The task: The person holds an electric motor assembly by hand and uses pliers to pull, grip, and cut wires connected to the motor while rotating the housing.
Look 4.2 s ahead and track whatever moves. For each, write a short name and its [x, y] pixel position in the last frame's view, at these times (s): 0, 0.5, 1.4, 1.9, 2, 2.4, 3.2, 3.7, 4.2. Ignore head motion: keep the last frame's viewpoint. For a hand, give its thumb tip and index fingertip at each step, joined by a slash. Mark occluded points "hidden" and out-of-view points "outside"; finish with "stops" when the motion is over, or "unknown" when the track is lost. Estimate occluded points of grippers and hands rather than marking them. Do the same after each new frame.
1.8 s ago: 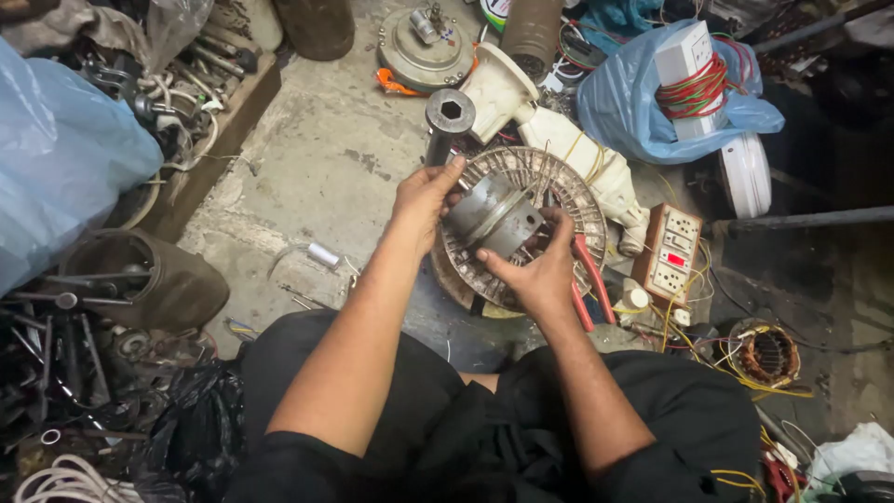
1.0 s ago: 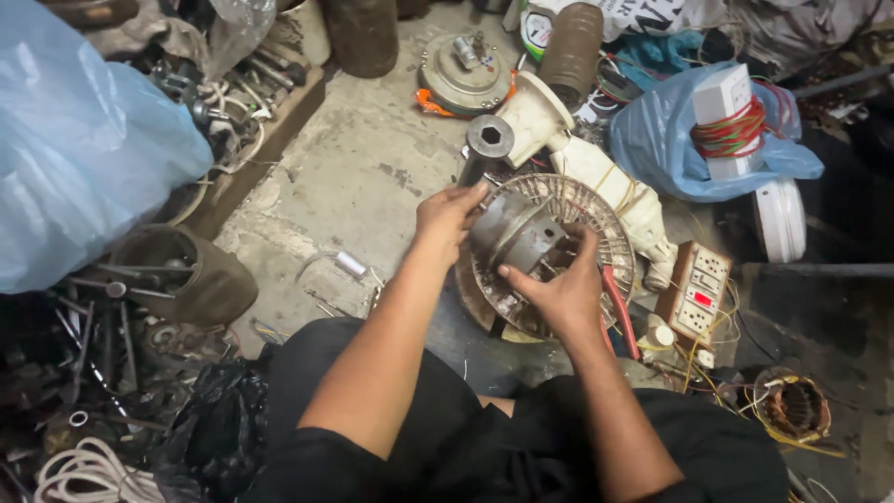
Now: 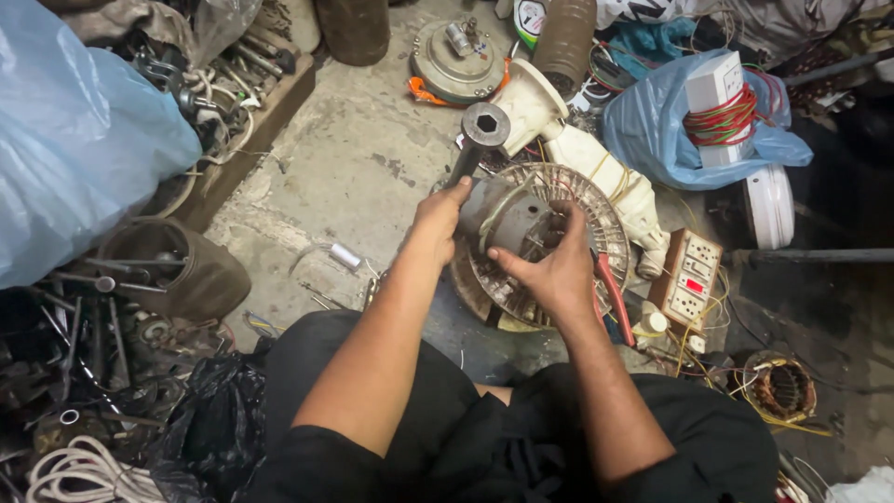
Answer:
red-handled pliers: [609, 284] [609, 284] [609, 284] [612, 260] [626, 268] [632, 242] [619, 243] [611, 243] [612, 254]
left hand: [465, 178]/[473, 188] [455, 175]/[440, 157] outside [504, 173]/[491, 169] [511, 177]/[498, 175] [516, 178]/[506, 178] [511, 180]/[506, 184] [511, 179]/[504, 184] [513, 185]/[496, 178]
right hand: [494, 255]/[561, 204] [599, 203]/[616, 187] [651, 192]/[652, 190] [603, 295]/[610, 278] [621, 305]/[612, 286] [664, 294]/[646, 247] [663, 294]/[640, 242] [648, 284]/[643, 256] [652, 319]/[641, 264]

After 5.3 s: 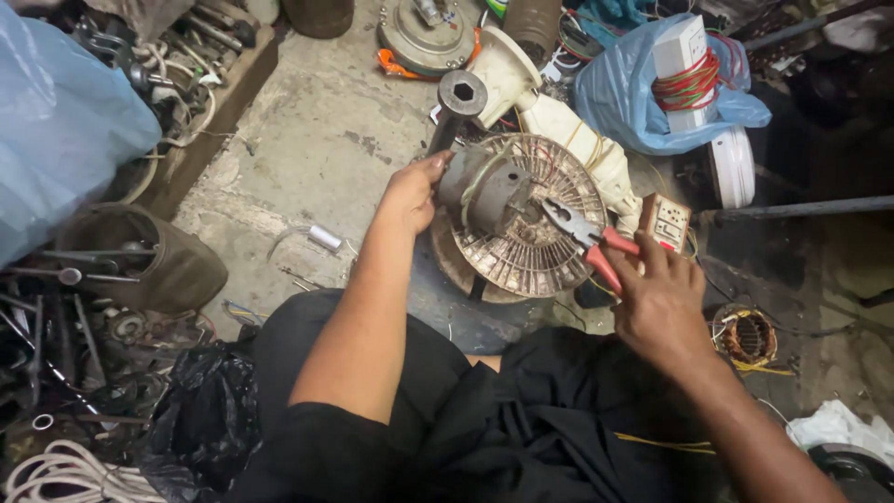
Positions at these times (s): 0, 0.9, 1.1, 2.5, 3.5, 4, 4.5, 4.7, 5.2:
red-handled pliers: [594, 240] [561, 269] [557, 267] [551, 268] [579, 250] [570, 238] [572, 243] [571, 245] [584, 247]
right hand: [628, 298]/[608, 246] [606, 313]/[575, 269] [601, 312]/[573, 270] [588, 309]/[579, 289] [624, 306]/[596, 257] [600, 282]/[590, 247] [614, 301]/[594, 256] [612, 312]/[589, 251] [612, 295]/[601, 254]

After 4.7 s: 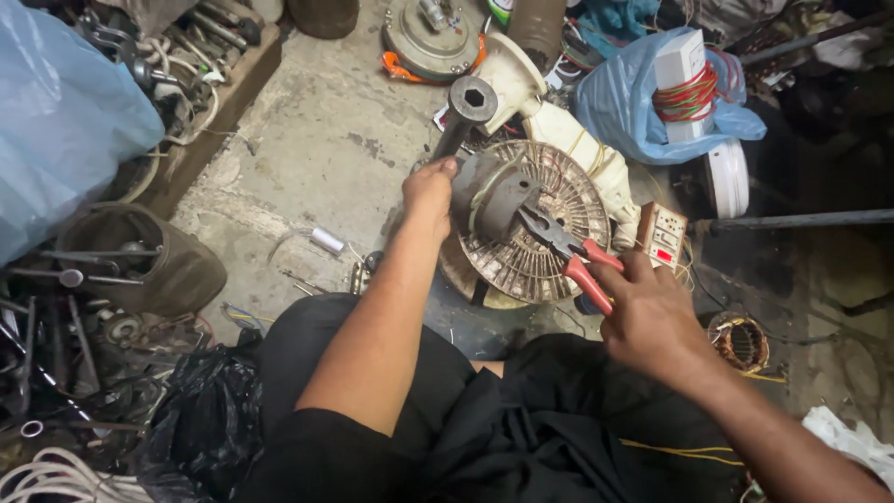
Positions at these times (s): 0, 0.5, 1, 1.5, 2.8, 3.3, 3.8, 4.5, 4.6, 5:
red-handled pliers: [576, 251] [587, 253] [581, 252] [580, 253] [577, 261] [577, 255] [582, 254] [578, 257] [574, 259] [590, 268]
left hand: [454, 164]/[456, 159] [446, 159]/[452, 159] [449, 158]/[451, 165] [452, 160]/[454, 160] [449, 160]/[459, 167] [442, 139]/[431, 156] [489, 153]/[481, 152] [483, 155]/[481, 158] [481, 158]/[479, 160] [437, 153]/[451, 152]
right hand: [616, 318]/[594, 258] [614, 301]/[604, 261] [614, 299]/[596, 255] [609, 296]/[597, 263] [609, 313]/[591, 267] [610, 296]/[597, 268] [604, 284]/[608, 270] [611, 302]/[601, 276] [607, 310]/[598, 277] [614, 324]/[607, 278]

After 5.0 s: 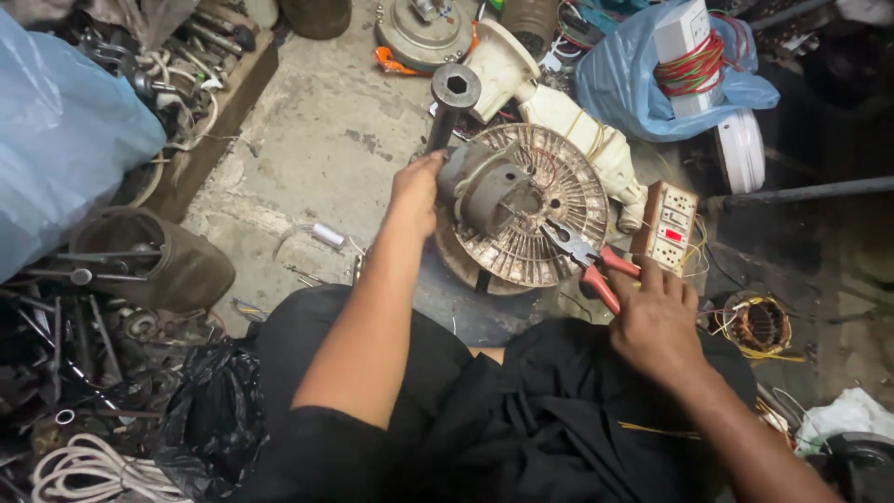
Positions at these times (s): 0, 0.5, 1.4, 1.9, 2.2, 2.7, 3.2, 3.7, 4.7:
red-handled pliers: [595, 261] [593, 263] [568, 254] [571, 255] [571, 262] [575, 249] [582, 254] [586, 264] [574, 253]
left hand: [439, 153]/[454, 150] [453, 143]/[455, 159] [456, 157]/[462, 156] [484, 149]/[480, 139] [483, 156]/[481, 143] [484, 158]/[483, 146] [454, 162]/[464, 158] [461, 153]/[463, 170] [453, 162]/[459, 163]
right hand: [622, 317]/[613, 271] [623, 315]/[614, 272] [605, 313]/[596, 264] [599, 321]/[591, 277] [595, 331]/[581, 274] [610, 317]/[604, 265] [611, 326]/[602, 282] [613, 330]/[603, 277] [601, 295]/[602, 276]

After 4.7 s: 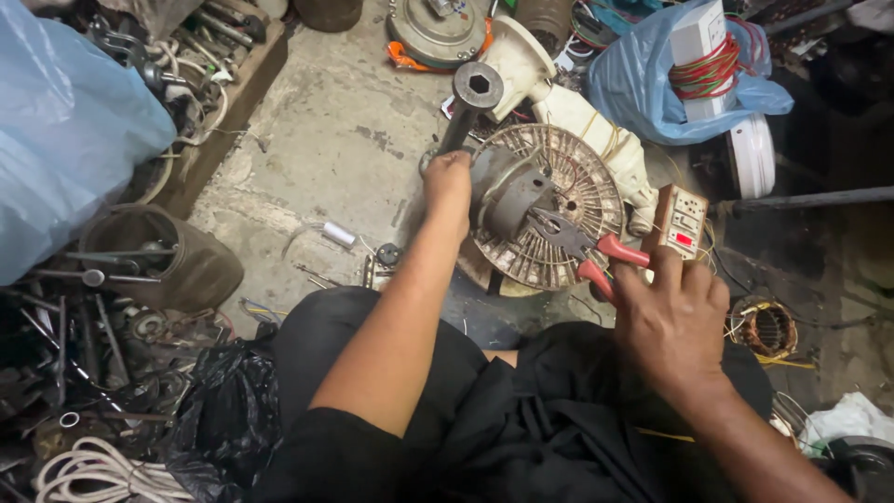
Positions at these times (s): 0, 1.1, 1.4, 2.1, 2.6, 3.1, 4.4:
red-handled pliers: [592, 250] [600, 284] [597, 284] [587, 287] [590, 281] [593, 282] [585, 273]
left hand: [465, 154]/[471, 155] [482, 148]/[492, 149] [497, 150]/[484, 158] [486, 149]/[495, 145] [483, 145]/[490, 143] [486, 149]/[496, 146] [472, 140]/[474, 145]
right hand: [620, 293]/[621, 273] [628, 347]/[619, 292] [623, 348]/[619, 299] [591, 338]/[603, 293] [606, 318]/[610, 295] [596, 339]/[607, 307] [594, 328]/[604, 299]

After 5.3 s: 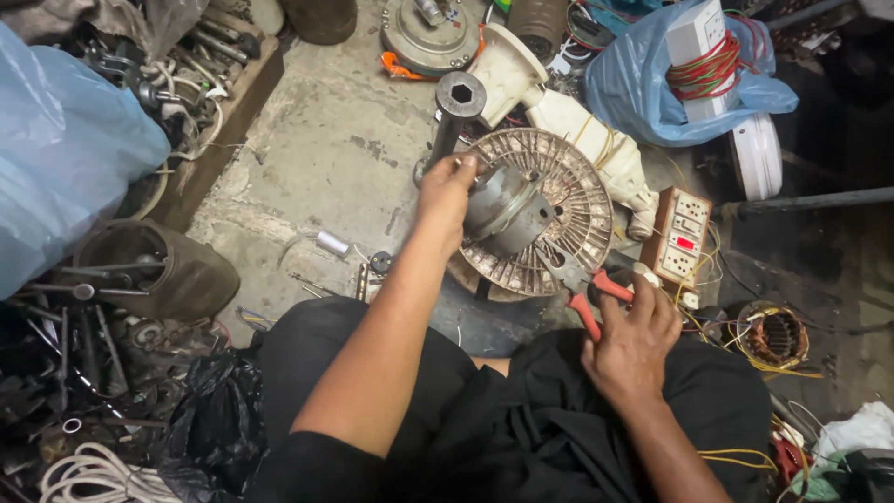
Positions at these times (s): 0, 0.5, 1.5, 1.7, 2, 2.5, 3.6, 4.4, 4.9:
grey cylindrical electric motor: [507, 208] [505, 204] [475, 195] [462, 191] [472, 190] [469, 181] [464, 183] [461, 173] [430, 202]
red-handled pliers: [587, 286] [613, 268] [556, 243] [523, 237] [566, 248] [560, 253] [579, 230] [576, 218] [576, 218]
left hand: [472, 157]/[474, 154] [464, 153]/[463, 162] [420, 158]/[432, 163] [411, 162]/[423, 167] [421, 166]/[430, 155] [397, 149]/[423, 160] [409, 144]/[413, 158] [463, 203]/[425, 137] [384, 177]/[438, 167]
right hand: [589, 337]/[601, 296] [579, 300]/[598, 272] [515, 258]/[534, 237] [507, 264]/[528, 244] [526, 263]/[543, 248] [524, 265]/[534, 258] [556, 261]/[590, 230] [613, 259]/[609, 242] [504, 244]/[508, 227]

